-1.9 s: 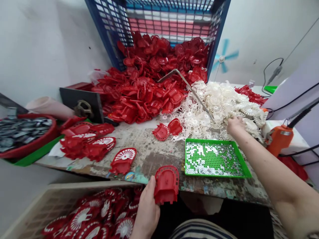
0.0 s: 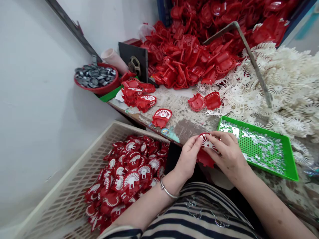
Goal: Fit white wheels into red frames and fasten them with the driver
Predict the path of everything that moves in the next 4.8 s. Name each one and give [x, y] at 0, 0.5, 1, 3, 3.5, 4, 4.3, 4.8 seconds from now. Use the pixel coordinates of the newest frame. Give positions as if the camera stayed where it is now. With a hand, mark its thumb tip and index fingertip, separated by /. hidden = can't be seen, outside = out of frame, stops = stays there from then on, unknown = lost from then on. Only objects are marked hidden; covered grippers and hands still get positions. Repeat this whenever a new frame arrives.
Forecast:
red plastic frame: [205, 153] [204, 147] [201, 147] [162, 113] stops
red plastic frame: [196, 102] [196, 102] [196, 102] [208, 128] [193, 146] [190, 167] [197, 166] [204, 153]
white spoked wheel: [207, 141] [204, 141] [201, 141] [164, 109] stops
right hand: [206, 144]/[204, 136] [206, 144]/[205, 134] [207, 145]/[205, 136] [212, 122]/[210, 133] [281, 105]/[270, 107] unknown

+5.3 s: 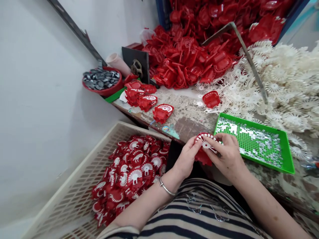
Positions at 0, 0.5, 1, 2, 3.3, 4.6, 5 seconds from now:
red plastic frame: [204, 150] [202, 150] [195, 149] [176, 119] [179, 122] stops
red plastic frame: [211, 100] [211, 100] [211, 100] [216, 92] [193, 177] [201, 166] [200, 162]
white spoked wheel: [206, 143] [202, 144] [194, 143] hidden [181, 118] stops
white wheel with two prongs: hidden hidden hidden hidden [193, 126] [200, 119] [200, 119]
left hand: [201, 138]/[206, 137] [199, 146]/[199, 139] [191, 142]/[192, 134] [186, 116]/[188, 109] [192, 158]/[198, 155] [194, 152]/[210, 166] [195, 149]/[204, 152]
right hand: [207, 145]/[203, 137] [203, 146]/[203, 140] [199, 148]/[197, 140] [223, 94]/[220, 90] [191, 131]/[189, 119] [263, 111]/[277, 110] [278, 104]/[283, 105]

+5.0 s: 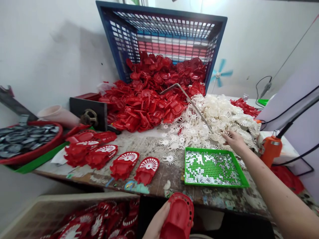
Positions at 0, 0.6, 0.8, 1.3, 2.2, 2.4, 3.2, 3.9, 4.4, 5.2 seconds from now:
red plastic frame: [177, 217] [176, 194] [174, 195] [170, 194] [161, 202] [157, 210] [163, 226] [186, 225] [184, 216] [184, 215]
white spoked wheel: hidden [175, 182] [173, 184] [169, 187] [160, 195] [157, 202] [165, 214] [178, 209] hidden hidden
white wheel with two prongs: [169, 159] [169, 159] [169, 159] [169, 159] [169, 159] [170, 161] [177, 194] [187, 219] [184, 207] [185, 207]
left hand: [168, 203]/[180, 200] [160, 183]/[177, 178] [157, 184]/[174, 177] [166, 186]/[168, 179] [154, 196]/[156, 185] [152, 200]/[155, 190] [158, 204]/[165, 200] [186, 211]/[183, 200] [175, 202]/[181, 198] [181, 205]/[178, 195]
right hand: [219, 133]/[222, 132] [175, 183]/[178, 177] [173, 186]/[177, 180] [175, 189]/[175, 173] [167, 184]/[166, 179] [172, 168]/[169, 162] [178, 194]/[172, 187] [186, 209]/[181, 203] [186, 222]/[185, 195] [198, 222]/[197, 188]

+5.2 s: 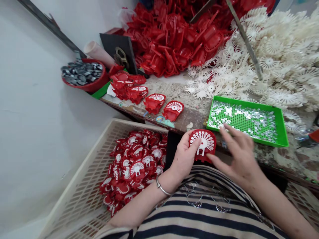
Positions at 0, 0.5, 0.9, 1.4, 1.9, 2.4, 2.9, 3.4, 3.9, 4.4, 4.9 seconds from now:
red plastic frame: [202, 145] [206, 149] [210, 149] [211, 149] [207, 144] [208, 141] [207, 142] [210, 136] [218, 135] [219, 140] [219, 144]
white wheel with two prongs: [203, 141] [208, 145] [212, 145] [213, 146] [208, 140] [210, 137] [209, 138] [211, 132] [218, 129] [219, 133] [219, 139]
orange electric screwdriver: [314, 136] [314, 136] outside outside [289, 59] [282, 62] [282, 61] [287, 60] [268, 70] [263, 83] [250, 93]
left hand: [201, 138]/[199, 131] [206, 140]/[205, 137] [212, 141]/[210, 139] [212, 141]/[211, 137] [207, 136]/[207, 133] [209, 134]/[209, 132] [208, 134]/[207, 133] [211, 128]/[210, 126] [219, 124]/[219, 123] [221, 128]/[221, 127] [221, 133]/[222, 133]
right hand: [215, 152]/[222, 127] outside unknown

